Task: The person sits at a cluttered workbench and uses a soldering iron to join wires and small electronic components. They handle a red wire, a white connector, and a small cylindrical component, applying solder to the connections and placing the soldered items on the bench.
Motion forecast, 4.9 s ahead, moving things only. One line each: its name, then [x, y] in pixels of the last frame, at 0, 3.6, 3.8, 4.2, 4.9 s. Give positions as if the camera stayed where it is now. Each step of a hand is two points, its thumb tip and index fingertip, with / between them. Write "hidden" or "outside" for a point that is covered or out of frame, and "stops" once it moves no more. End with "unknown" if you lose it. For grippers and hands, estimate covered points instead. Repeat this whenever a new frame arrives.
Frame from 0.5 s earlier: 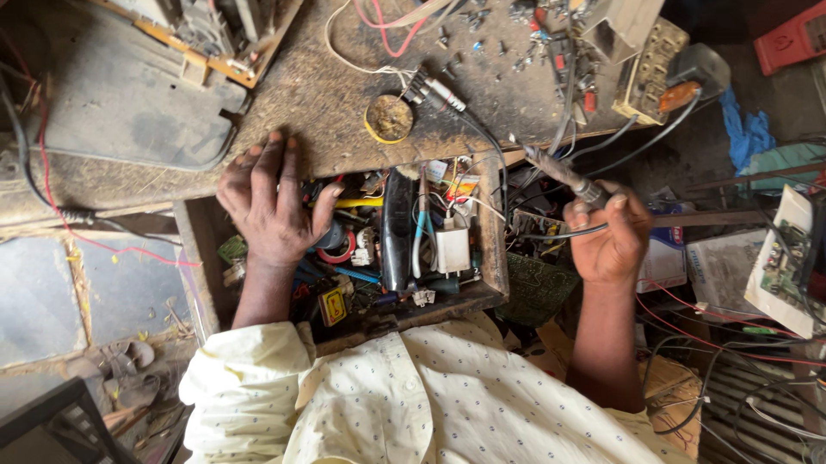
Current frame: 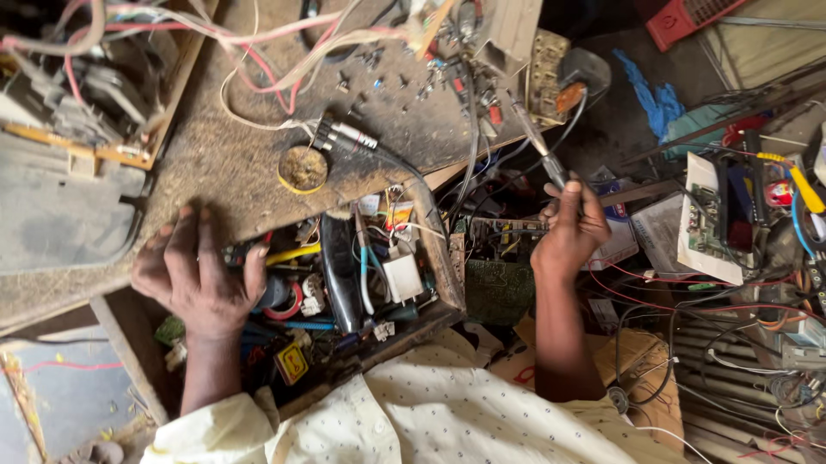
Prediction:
soldering iron: [543, 151] [511, 91] stops
right hand: [571, 186]/[566, 176] outside outside outside [337, 29]/[347, 8]

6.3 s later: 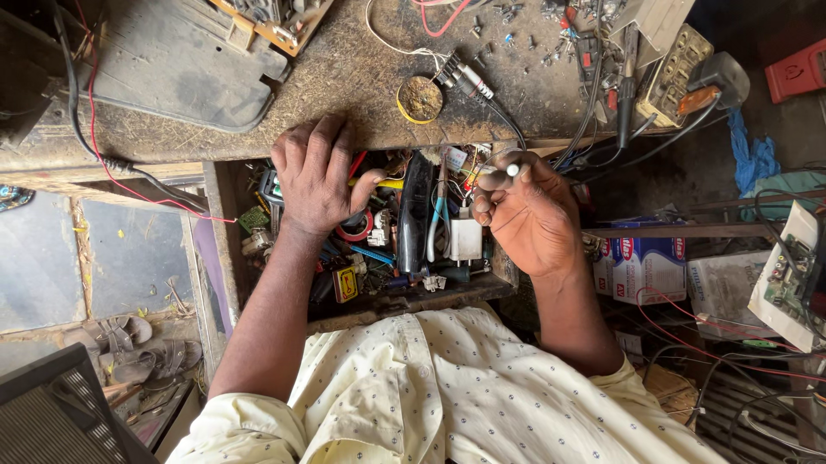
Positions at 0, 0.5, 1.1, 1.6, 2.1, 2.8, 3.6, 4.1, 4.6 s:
tiny blue electronic component: [508, 37] [508, 37] [508, 37] [508, 37] [508, 37] [508, 37] [546, 107] [552, 106] [544, 99]
right hand: [527, 175]/[509, 164] [523, 180]/[519, 165] [401, 282]/[409, 247] [526, 167]/[536, 169] [498, 185]/[509, 181] [533, 66]/[533, 53] [547, 121]/[549, 103] [548, 117]/[551, 102] [551, 110]/[548, 99]

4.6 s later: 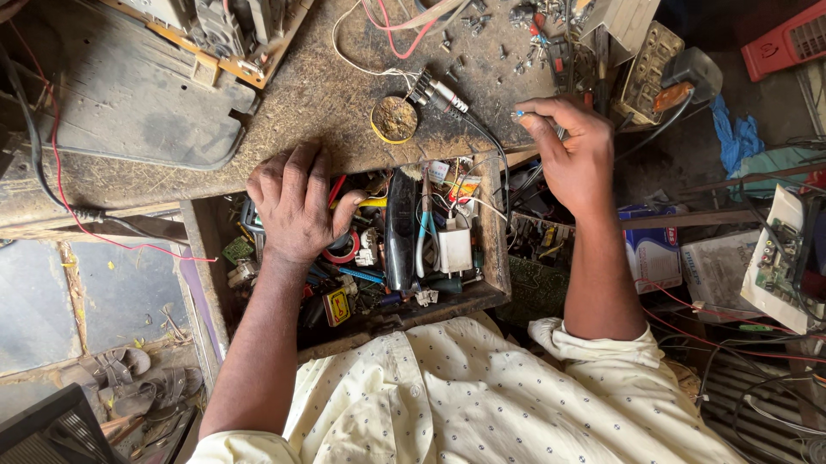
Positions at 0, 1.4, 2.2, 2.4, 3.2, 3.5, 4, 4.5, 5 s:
soldering iron: [601, 75] [601, 75] [601, 75] [601, 75] [601, 75] [606, 105] [631, 116] [499, 165] [467, 151]
tiny blue electronic component: [519, 113] hidden hidden hidden hidden hidden [508, 26] stops
right hand: [529, 120]/[524, 109] [517, 111]/[510, 101] [516, 109]/[507, 100] [530, 77]/[523, 66] [597, 181]/[632, 170] [582, 144]/[605, 138] [636, 141]/[646, 137] [563, 171]/[564, 162] [536, 155]/[541, 146]

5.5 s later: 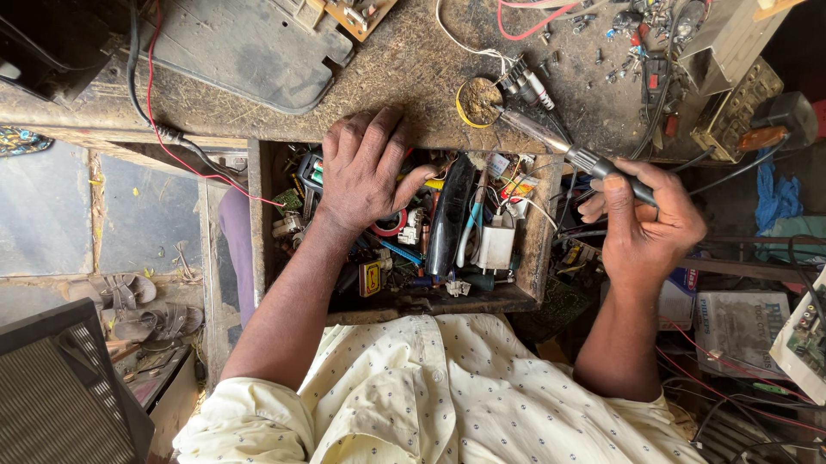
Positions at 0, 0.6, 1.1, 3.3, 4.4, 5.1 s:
soldering iron: [581, 157] [610, 168] [642, 195] hidden [656, 222] [597, 173]
blue spool of solder wire: hidden hidden hidden hidden [474, 164] [423, 119]
left hand: [433, 170]/[407, 123] [432, 169]/[405, 123] [428, 171]/[399, 124] [420, 291]/[426, 278] [488, 191]/[479, 155] [453, 130]/[444, 103]
right hand: [613, 176]/[621, 162] [652, 195]/[651, 182] [672, 230]/[669, 211] [733, 271]/[711, 265] [700, 256]/[704, 251] [637, 201]/[646, 186]

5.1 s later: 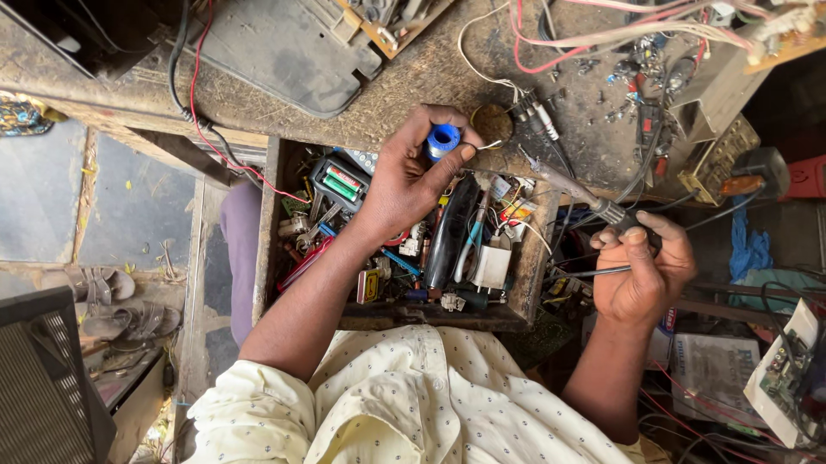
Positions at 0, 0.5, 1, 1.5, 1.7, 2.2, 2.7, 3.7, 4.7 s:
soldering iron: [599, 205] [587, 202] [584, 203] [581, 205] [580, 203] [578, 202] [578, 206] [576, 205] [613, 217]
right hand: [634, 234]/[643, 221] [625, 229]/[632, 220] [620, 231]/[629, 222] [617, 231]/[625, 222] [617, 230]/[625, 222] [616, 229]/[624, 218] [615, 232]/[622, 222] [612, 229]/[620, 219] [652, 247]/[637, 232]

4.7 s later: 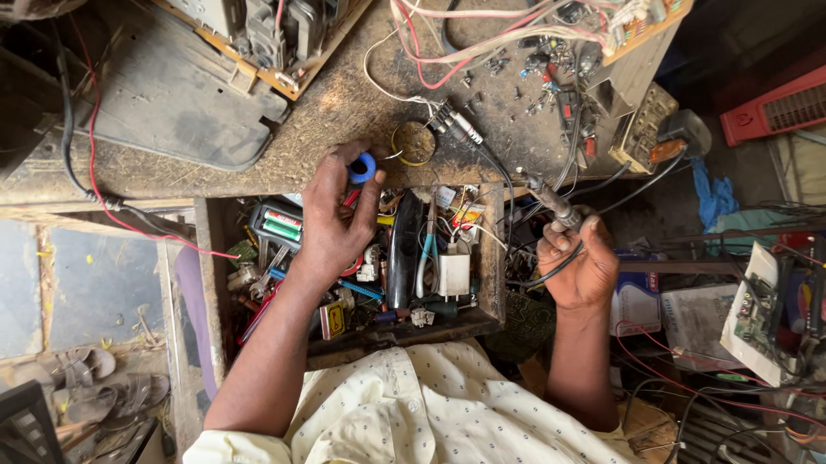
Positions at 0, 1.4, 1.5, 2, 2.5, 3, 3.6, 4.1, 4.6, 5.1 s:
soldering iron: [552, 202] [637, 176] [631, 150] [606, 129] stops
blue spool of solder wire: [361, 168] [371, 141] [372, 142] [371, 139] [372, 135] [375, 135] [373, 133] [376, 131] [383, 129] [383, 127]
left hand: [379, 173]/[369, 145] [377, 148]/[368, 117] [380, 150]/[368, 119] [372, 151]/[368, 115] [375, 149]/[367, 116] [377, 148]/[366, 113] [374, 154]/[364, 113] [375, 156]/[365, 108] stops
right hand: [597, 224]/[580, 212] [645, 200]/[656, 191] [634, 173]/[648, 165] [600, 168]/[623, 156] [495, 278]/[510, 270] [489, 272]/[504, 261] [467, 111]/[470, 97] [487, 228]/[491, 216] [464, 272]/[466, 263] [463, 269]/[465, 262]

